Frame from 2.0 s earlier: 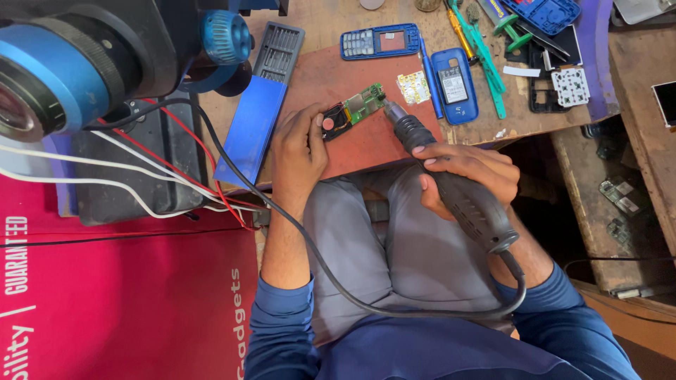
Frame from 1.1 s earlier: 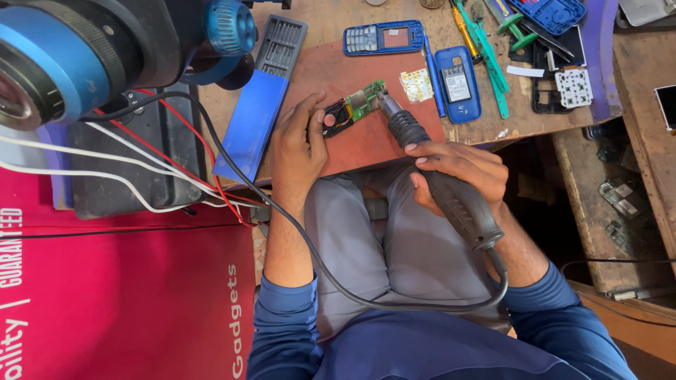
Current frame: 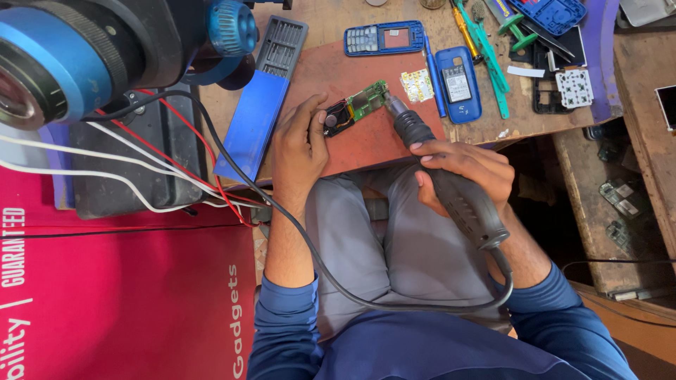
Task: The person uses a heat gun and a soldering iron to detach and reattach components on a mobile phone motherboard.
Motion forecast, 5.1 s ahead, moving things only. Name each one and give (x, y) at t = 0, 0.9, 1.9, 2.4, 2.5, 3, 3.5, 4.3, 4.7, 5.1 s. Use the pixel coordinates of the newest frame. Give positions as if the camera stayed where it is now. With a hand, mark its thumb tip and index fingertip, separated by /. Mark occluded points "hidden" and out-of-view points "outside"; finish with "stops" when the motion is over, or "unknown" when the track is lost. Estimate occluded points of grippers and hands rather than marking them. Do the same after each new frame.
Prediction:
left hand: (320, 112)/(321, 96) (321, 111)/(322, 95) (319, 112)/(321, 96) (320, 111)/(322, 96) (320, 112)/(322, 96) (320, 112)/(320, 95) (319, 112)/(321, 95) (349, 132)/(336, 93) (345, 136)/(339, 99) (346, 136)/(340, 99)

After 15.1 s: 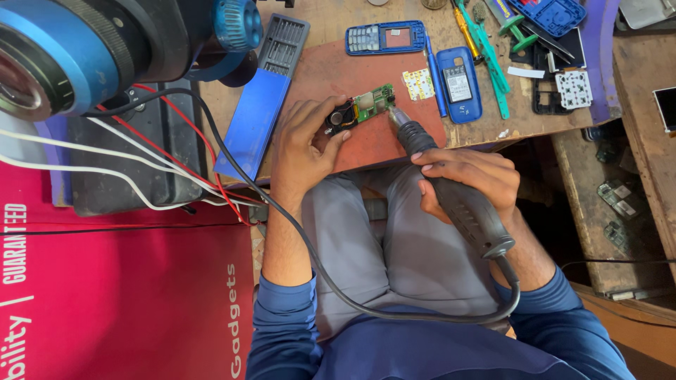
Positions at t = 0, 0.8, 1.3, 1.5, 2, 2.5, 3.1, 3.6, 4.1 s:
black hot air gun: (454, 190) (454, 187) (454, 182) (453, 187) (455, 182) (455, 187) (453, 190) (459, 171) (539, 130)
left hand: (349, 135)/(342, 97) (349, 135)/(341, 96) (349, 135)/(342, 96) (349, 135)/(341, 97) (349, 135)/(341, 95) (349, 134)/(342, 96) (349, 135)/(341, 95) (346, 133)/(332, 91) (323, 243)/(319, 242)
right hand: (419, 178)/(429, 166) (418, 177)/(429, 166) (418, 173)/(432, 161) (417, 176)/(430, 165) (419, 174)/(431, 160) (420, 176)/(430, 165) (419, 178)/(428, 166) (429, 166)/(444, 159) (493, 125)/(506, 134)

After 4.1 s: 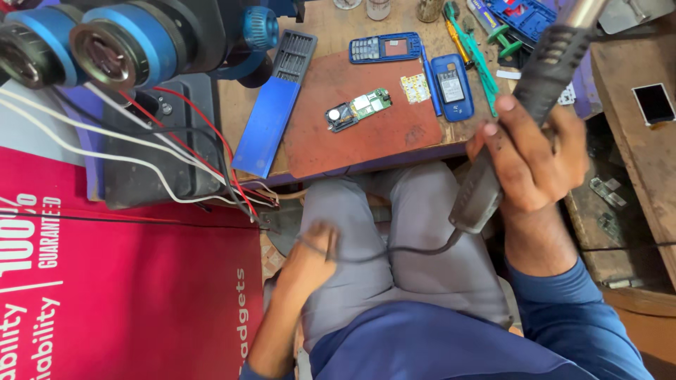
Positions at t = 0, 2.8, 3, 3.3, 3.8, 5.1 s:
green phone motherboard: (358, 110) (358, 110) (358, 110) (358, 110) (363, 104) (360, 127)
right hand: (479, 120)/(489, 126) (464, 193)/(507, 158) (471, 183)/(511, 150) (466, 178)/(495, 149) (459, 170)/(471, 150) (476, 69)/(485, 54)

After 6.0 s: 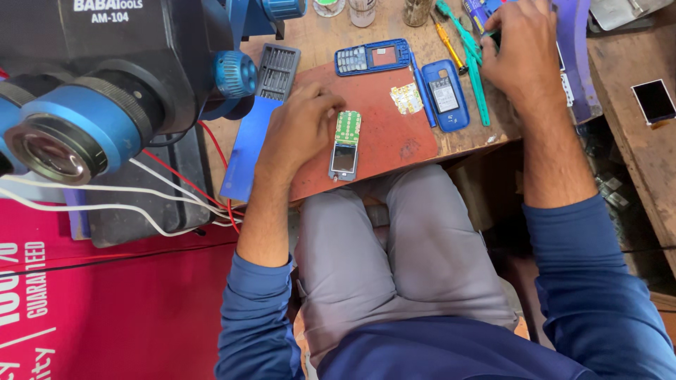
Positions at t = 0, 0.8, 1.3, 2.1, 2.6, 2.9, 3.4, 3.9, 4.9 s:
green phone motherboard: (345, 145) (345, 145) (371, 116) (373, 109) (379, 102) (376, 101) (377, 104) (385, 116) (384, 114)
blue glue tube: (478, 16) (374, 136) (425, 94) (383, 78) (385, 72) (391, 67) (388, 59) (397, 82) (401, 128)
white and yellow keypad dome sheet: (407, 98) (407, 98) (407, 98) hidden hidden hidden (405, 63) (407, 75) (407, 75)
left hand: (332, 113)/(340, 104) (314, 129)/(329, 106) (337, 125)/(328, 109) (346, 116)/(339, 110) (358, 112)/(346, 105) (351, 117)/(345, 106) (356, 116)/(347, 105) (348, 127)/(351, 120) (349, 127)/(338, 101)
right hand: (492, 42)/(497, 32) (332, 210)/(371, 158) (405, 143)/(426, 118) (369, 127)/(391, 105) (377, 110)/(395, 95) (369, 121)/(388, 91) (375, 117)/(391, 102) (393, 115)/(393, 98) (429, 117)/(425, 110)

